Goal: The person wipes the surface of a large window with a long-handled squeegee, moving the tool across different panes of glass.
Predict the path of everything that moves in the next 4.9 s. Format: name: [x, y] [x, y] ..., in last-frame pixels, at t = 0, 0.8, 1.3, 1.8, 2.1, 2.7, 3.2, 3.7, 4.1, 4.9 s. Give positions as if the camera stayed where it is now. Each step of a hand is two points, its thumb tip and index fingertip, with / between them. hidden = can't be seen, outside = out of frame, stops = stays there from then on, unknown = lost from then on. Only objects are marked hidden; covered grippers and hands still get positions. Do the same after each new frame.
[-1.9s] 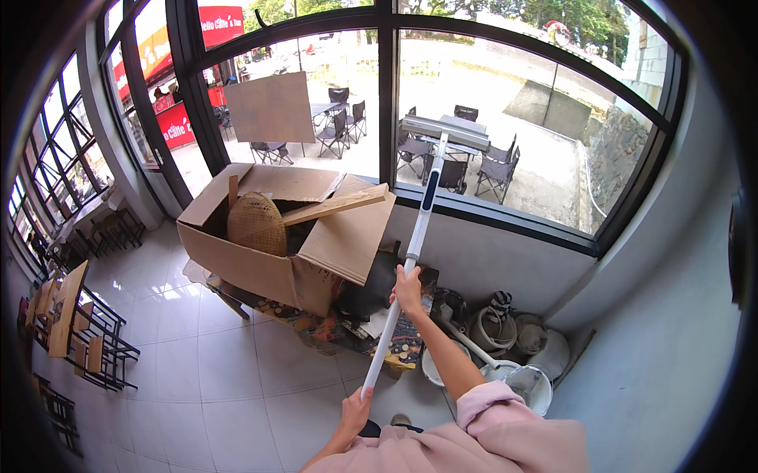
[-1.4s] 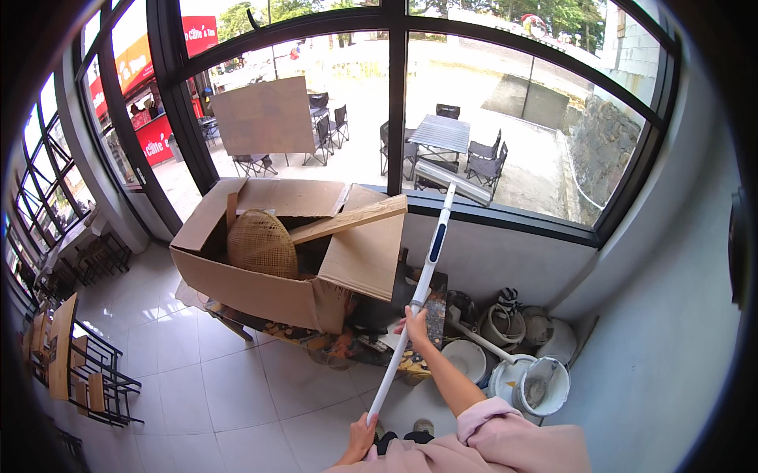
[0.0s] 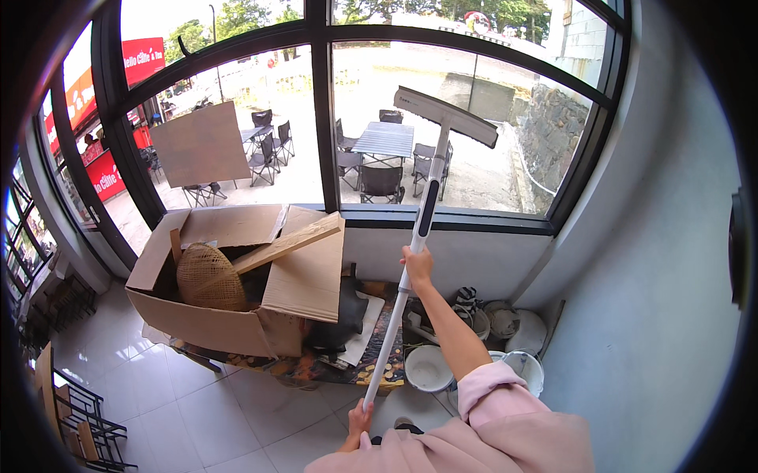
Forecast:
white long-handled window squeegee: [416, 248] [476, 241] [504, 234] [457, 249] [442, 263] [440, 254] [497, 238] [488, 239] [515, 199] [505, 210]
left hand: [373, 402]/[369, 405] [411, 380]/[404, 382] [434, 362]/[423, 366] [399, 367]/[389, 371] [384, 372]/[373, 375] [368, 357]/[357, 360] [425, 328]/[413, 332] [411, 329]/[400, 332] [423, 272]/[404, 276] [422, 267]/[404, 270]
right hand: [404, 249]/[408, 249] [471, 237]/[469, 240] [494, 236]/[506, 236] [446, 256]/[456, 251] [435, 265]/[444, 260] [425, 262]/[440, 254] [485, 241]/[495, 238] [476, 242]/[488, 239] [500, 197]/[508, 201] [497, 205]/[502, 209]

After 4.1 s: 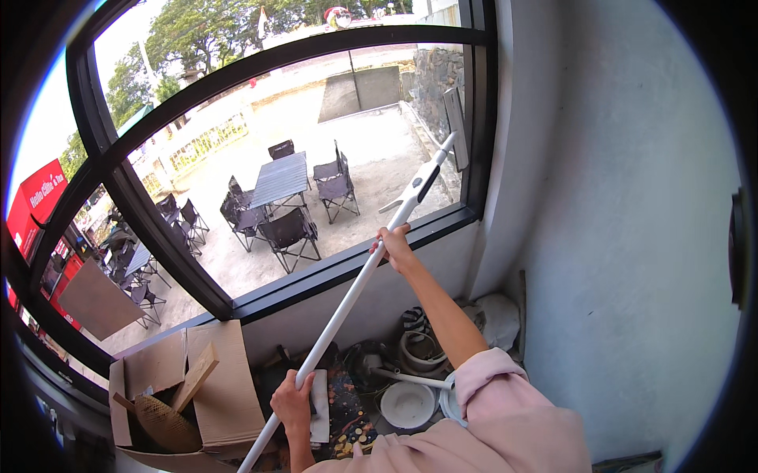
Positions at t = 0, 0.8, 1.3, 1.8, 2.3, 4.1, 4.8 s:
white long-handled window squeegee: [392, 229] [384, 250] [324, 288] [373, 255] [261, 328] [296, 353] [283, 342]
left hand: [311, 375]/[296, 385] [305, 375]/[289, 385] [242, 399]/[228, 406] [285, 354]/[268, 361] [194, 438]/[183, 443] [281, 465]/[275, 470] [316, 454]/[317, 457]
right hand: [377, 231]/[391, 228] [379, 239]/[390, 238] [320, 277]/[326, 279] [374, 244]/[378, 247] [253, 323]/[269, 324] [288, 342]/[300, 338] [269, 345]/[282, 322]

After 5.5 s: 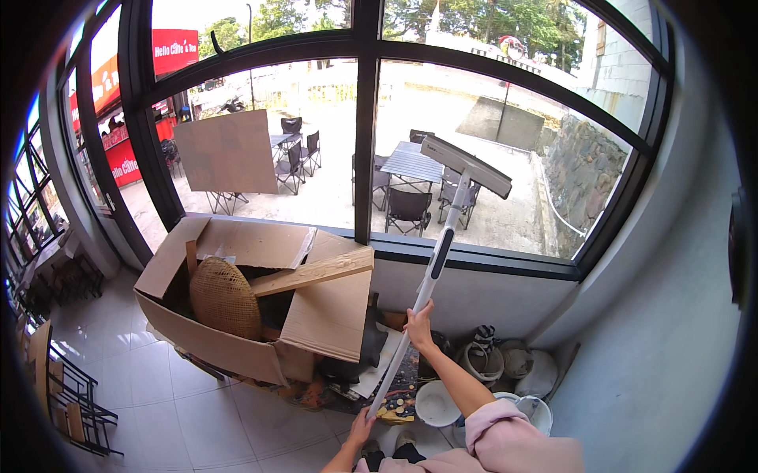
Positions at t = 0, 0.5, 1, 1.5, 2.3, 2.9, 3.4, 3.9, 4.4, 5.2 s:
white long-handled window squeegee: [420, 304] [461, 299] [475, 346] [469, 338] [491, 308] [498, 309] [497, 290] [511, 283] [492, 296] [482, 313]
left hand: [375, 417]/[369, 408] [402, 392]/[407, 387] [471, 329]/[470, 305] [477, 298]/[463, 255] [480, 275]/[471, 249] [497, 296]/[485, 279] [488, 277]/[475, 262] [504, 273]/[492, 259] [488, 284]/[475, 270] [483, 303]/[469, 284]
right hand: [408, 308]/[426, 297] [458, 292]/[481, 276] [458, 348]/[481, 336] [445, 353]/[469, 336] [490, 367]/[495, 379] [517, 361]/[522, 371] [528, 328]/[538, 335] [543, 324]/[553, 333] [519, 338]/[527, 347] [496, 364]/[495, 372]

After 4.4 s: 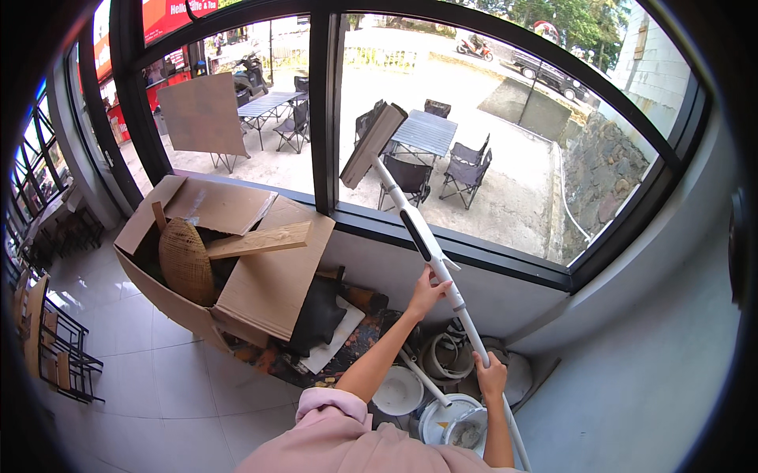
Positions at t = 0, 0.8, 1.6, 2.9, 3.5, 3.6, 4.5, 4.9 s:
white long-handled window squeegee: [455, 298] [441, 314] [402, 346] [384, 319] [370, 353] [368, 354] [362, 352] [368, 337]
left hand: [452, 283]/[441, 263] [443, 303]/[433, 278] [406, 332]/[399, 301] [384, 304]/[383, 273] [371, 342]/[372, 316] [370, 341]/[370, 313] [365, 341]/[365, 314] [370, 326]/[370, 297]
right hand: [477, 354]/[485, 364] [447, 374]/[447, 381] [397, 395]/[393, 406] [368, 362]/[370, 368] [353, 398]/[355, 405] [352, 398]/[354, 405] [345, 394]/[347, 404] [350, 383]/[352, 389]

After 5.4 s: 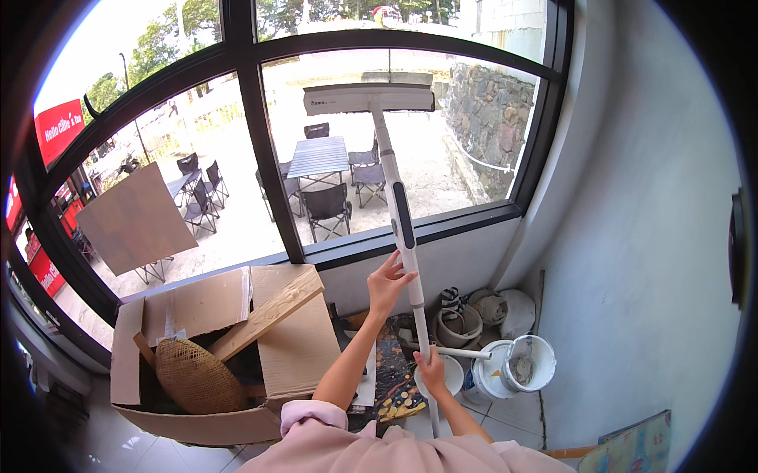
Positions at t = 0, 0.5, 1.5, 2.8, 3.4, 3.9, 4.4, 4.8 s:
white long-handled window squeegee: [415, 292] [425, 295] [411, 315] [361, 226] [362, 233] [366, 273] [369, 286] [361, 259]
left hand: [414, 273]/[396, 250] [411, 281]/[388, 258] [415, 407]/[419, 396] [395, 338]/[395, 342] [392, 343]/[394, 347] [394, 376]/[393, 377] [379, 393]/[376, 396] [379, 368]/[378, 373]
right hand: [416, 352]/[423, 354] [439, 357]/[444, 351] [424, 380]/[416, 388] [366, 249]/[366, 254] [362, 259]/[369, 258] [365, 302]/[371, 302] [368, 308]/[368, 311] [358, 283]/[362, 284]

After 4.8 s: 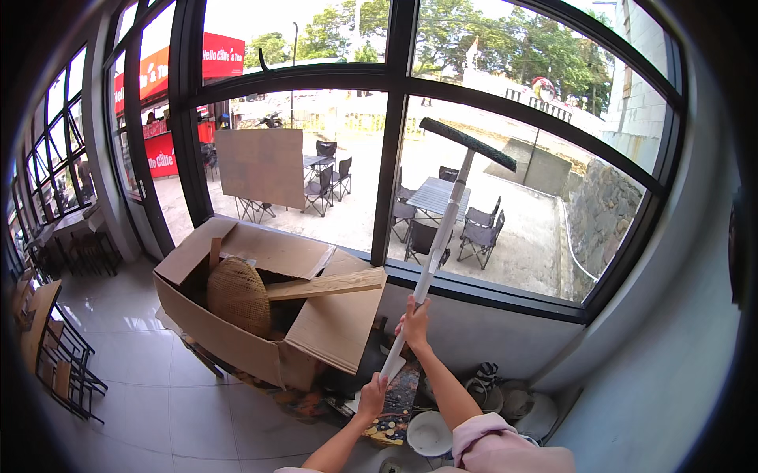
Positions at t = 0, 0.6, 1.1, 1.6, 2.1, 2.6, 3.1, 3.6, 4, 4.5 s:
white long-handled window squeegee: [424, 283] [412, 334] [418, 281] [401, 338] [397, 366] [442, 318] [473, 267] [470, 277] [452, 319] [472, 285]
left hand: [385, 377]/[382, 382] [384, 422]/[381, 426] [389, 379]/[387, 384] [371, 424]/[368, 428] [364, 451]/[360, 455] [397, 415]/[392, 418] [436, 371]/[429, 375] [441, 371]/[436, 375] [422, 406]/[417, 409] [431, 403]/[427, 408]
right hand: [410, 297]/[414, 303] [400, 347]/[404, 351] [405, 296]/[411, 299] [389, 351]/[394, 356] [386, 380]/[389, 386] [431, 334]/[430, 341] [467, 284]/[464, 292] [463, 292]/[464, 297] [444, 333]/[446, 338] [468, 303]/[466, 307]

